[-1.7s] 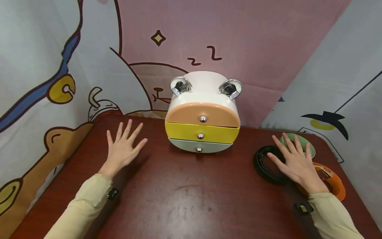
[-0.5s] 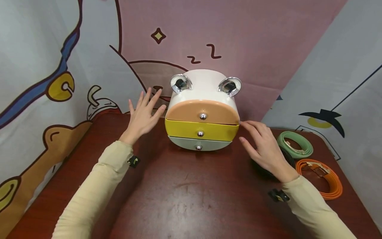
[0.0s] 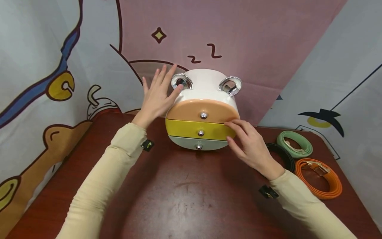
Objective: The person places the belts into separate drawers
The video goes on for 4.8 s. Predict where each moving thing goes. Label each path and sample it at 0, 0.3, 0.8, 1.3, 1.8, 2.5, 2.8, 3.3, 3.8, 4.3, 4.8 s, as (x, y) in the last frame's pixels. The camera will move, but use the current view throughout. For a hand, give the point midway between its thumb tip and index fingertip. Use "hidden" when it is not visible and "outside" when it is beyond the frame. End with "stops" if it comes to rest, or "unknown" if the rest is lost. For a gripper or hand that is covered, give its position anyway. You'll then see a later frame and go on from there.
peach drawer with silver knob: (203, 112) (203, 112) (203, 112) (203, 112) (203, 112) (202, 121) (202, 125) (203, 132) (203, 140) (203, 144) (203, 147)
left hand: (183, 74) (196, 69) (197, 79) (195, 81) (195, 83) stops
right hand: (231, 130) (218, 126) (211, 120) (207, 116) (209, 115) (208, 127) (208, 131) (209, 141) (209, 152) (208, 157) (209, 164)

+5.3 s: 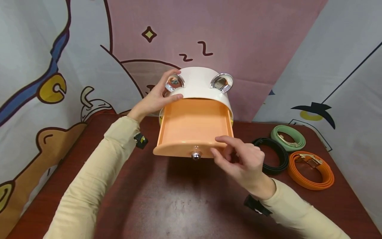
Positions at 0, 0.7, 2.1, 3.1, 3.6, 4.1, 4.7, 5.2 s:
coiled black belt: (268, 156) (268, 156) (268, 156) (268, 156) (268, 156) (259, 154) stops
right hand: (221, 146) (237, 118) (260, 122) (280, 137) (281, 139) (274, 140) stops

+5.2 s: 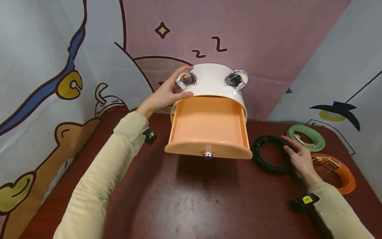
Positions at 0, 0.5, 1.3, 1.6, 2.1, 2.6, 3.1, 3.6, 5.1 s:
coiled black belt: (273, 155) (266, 152) (273, 138) (275, 135) (278, 133) (279, 127) (267, 121) (249, 115) (209, 119)
right hand: (287, 139) (279, 136) (291, 123) (295, 119) (300, 115) (300, 107) (289, 98) (270, 92) (223, 97)

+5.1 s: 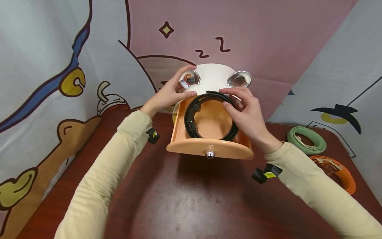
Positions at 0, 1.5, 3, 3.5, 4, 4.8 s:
peach drawer with silver knob: (210, 144) (210, 144) (210, 144) (211, 146) (210, 136) (210, 122)
right hand: (226, 97) (228, 117) (216, 163) (214, 162) (211, 151) (213, 133)

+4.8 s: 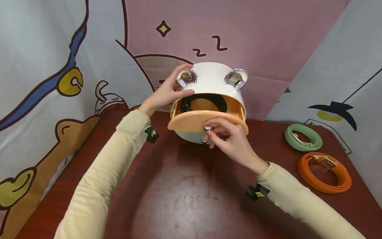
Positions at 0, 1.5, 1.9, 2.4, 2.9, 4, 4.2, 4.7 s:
peach drawer with silver knob: (208, 120) (209, 106) stops
right hand: (210, 131) (211, 111) (211, 110) (211, 110) (216, 119) (210, 130) stops

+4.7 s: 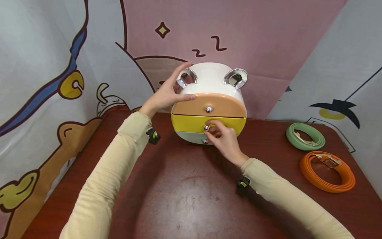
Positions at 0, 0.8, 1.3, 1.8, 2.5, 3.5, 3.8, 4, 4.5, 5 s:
yellow drawer with silver knob: (208, 125) (208, 129) (209, 133) (208, 138) (208, 144) (208, 150) (208, 150) (208, 149) (208, 152) (210, 157)
right hand: (209, 129) (210, 135) (210, 140) (210, 146) (209, 154) (210, 160) (209, 159) (209, 159) (210, 162) (211, 167)

